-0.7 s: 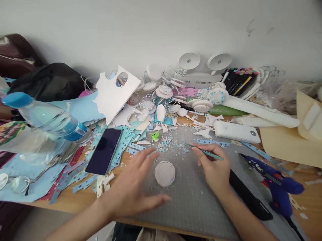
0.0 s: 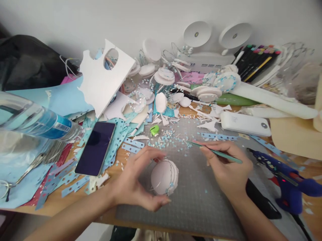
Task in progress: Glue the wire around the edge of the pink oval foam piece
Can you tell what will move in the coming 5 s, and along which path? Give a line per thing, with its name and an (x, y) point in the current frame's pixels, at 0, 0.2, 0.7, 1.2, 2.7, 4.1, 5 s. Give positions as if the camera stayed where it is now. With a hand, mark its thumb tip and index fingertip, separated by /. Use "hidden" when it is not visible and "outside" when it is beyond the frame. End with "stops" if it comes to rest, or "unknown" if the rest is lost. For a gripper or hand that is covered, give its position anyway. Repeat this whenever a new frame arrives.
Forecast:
pink oval foam piece with wire: (165, 177) (163, 177) (162, 165) (165, 171) stops
teal tweezers: (217, 153) (215, 155) (208, 155) (204, 156) (201, 163) (210, 155) (148, 190)
left hand: (167, 200)/(168, 156) (166, 200)/(164, 158) (166, 180)/(165, 148) (163, 174)/(168, 157) (159, 163)/(163, 164) (155, 160)/(158, 168) (158, 164)/(154, 178)
right hand: (204, 146)/(208, 151) (200, 149)/(205, 155) (194, 150)/(197, 155) (192, 152)/(196, 156) (188, 163)/(194, 164) (202, 151)/(207, 155) (239, 196)/(241, 183)

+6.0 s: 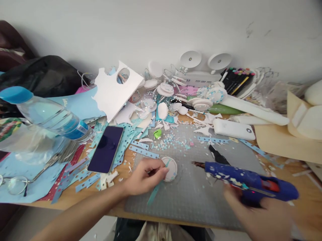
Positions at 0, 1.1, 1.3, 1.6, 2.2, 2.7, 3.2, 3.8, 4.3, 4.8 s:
teal tweezers: (156, 189) (157, 189) (157, 189) (159, 189) (160, 187) (208, 164) (215, 147) (207, 158) (208, 166) (212, 167)
blue hot glue gun: (249, 183) (221, 179) (229, 178) (246, 177) (272, 176) stops
left hand: (168, 169)/(160, 181) (170, 176)/(153, 185) (170, 177)/(152, 185) (169, 174)/(155, 187) (168, 166)/(167, 181) (166, 162)/(169, 163) (172, 181)/(172, 151) (171, 178)/(169, 148) (172, 177)/(170, 148) (170, 178)/(169, 152)
right hand: (225, 182)/(238, 204) (210, 183)/(212, 195) (218, 180)/(226, 198) unknown

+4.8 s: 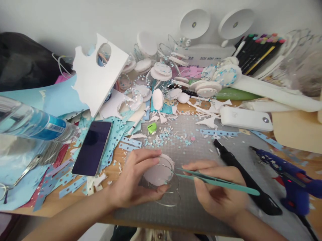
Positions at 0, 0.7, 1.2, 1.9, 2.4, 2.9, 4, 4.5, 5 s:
pink oval foam piece with wire: (159, 171) (162, 171) (168, 183) stops
teal tweezers: (219, 182) (219, 140) (213, 144) (197, 167) (200, 161) (196, 160) (146, 186) (162, 183) (209, 157)
left hand: (163, 186)/(160, 159) (161, 186)/(165, 153) (171, 221)/(179, 165) (162, 169)/(167, 168) (160, 168)/(166, 167) (161, 171)/(166, 171) (151, 164)/(148, 177) (158, 162)/(158, 178) (106, 142)/(86, 127)
right hand: (194, 176)/(197, 174) (206, 143)/(209, 141) (201, 145)/(201, 146) (187, 168)/(191, 169) (191, 163)/(195, 162) (191, 160)/(194, 159) unknown

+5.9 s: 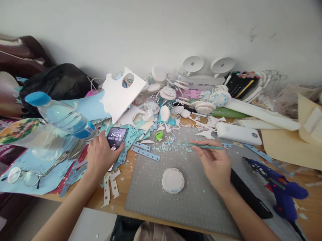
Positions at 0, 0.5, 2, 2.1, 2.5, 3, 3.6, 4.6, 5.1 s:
teal tweezers: (204, 146) (196, 148) (187, 154) (188, 156) (192, 151) (188, 152) (191, 152) (169, 178) (154, 172)
left hand: (122, 142)/(105, 131) (123, 141)/(106, 129) (162, 153)/(167, 152) (161, 152)/(166, 152) (162, 154)/(167, 153) (168, 159)/(170, 160) (169, 160)/(170, 163) (169, 162)/(162, 178) (164, 159)/(157, 173)
right hand: (196, 146)/(199, 144) (190, 149)/(191, 149) (184, 155)/(184, 154) (182, 156)/(183, 156) (186, 152)/(187, 153) (186, 151)/(189, 151) (188, 152)/(191, 151) (179, 181)/(167, 182) (265, 187)/(279, 199)

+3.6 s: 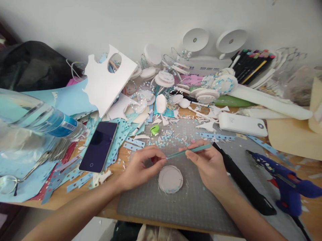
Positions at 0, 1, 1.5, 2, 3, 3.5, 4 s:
teal tweezers: (190, 151) (166, 184) (148, 176) (151, 186) (151, 196) (152, 195) (169, 210)
blue hot glue gun: (285, 179) (285, 179) (287, 180) (283, 191) (234, 183) (305, 181) (292, 184)
left hand: (166, 161)/(166, 164) (164, 166)/(157, 184) (159, 161)/(152, 177) (166, 174)/(151, 185) (167, 185)/(149, 197) (166, 183)/(154, 197) (174, 182)/(177, 205)
right hand: (187, 152)/(190, 150) (177, 189)/(162, 191) (268, 183)/(283, 195) (241, 187)/(255, 212) (219, 184)/(224, 190) (266, 175)/(284, 188) (280, 222)/outside

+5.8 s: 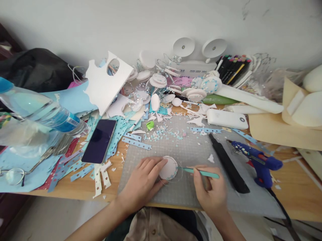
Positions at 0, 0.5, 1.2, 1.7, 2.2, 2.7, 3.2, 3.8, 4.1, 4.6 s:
teal tweezers: (200, 172) (200, 178) (194, 157) stops
left hand: (165, 179)/(168, 162) (164, 179)/(168, 161) (109, 138)/(93, 126) (111, 134)/(95, 129) (106, 135)/(89, 126) (80, 142)/(86, 131) (73, 153)/(82, 140) (82, 163)/(92, 151) (93, 154)/(101, 142) (88, 154)/(97, 142)
right hand: (195, 170)/(194, 170) (194, 177)/(192, 174) (210, 178)/(200, 162) (208, 175)/(199, 163) (206, 172)/(200, 161) (206, 171)/(202, 161) (205, 170)/(201, 160) (196, 170)/(192, 159) stops

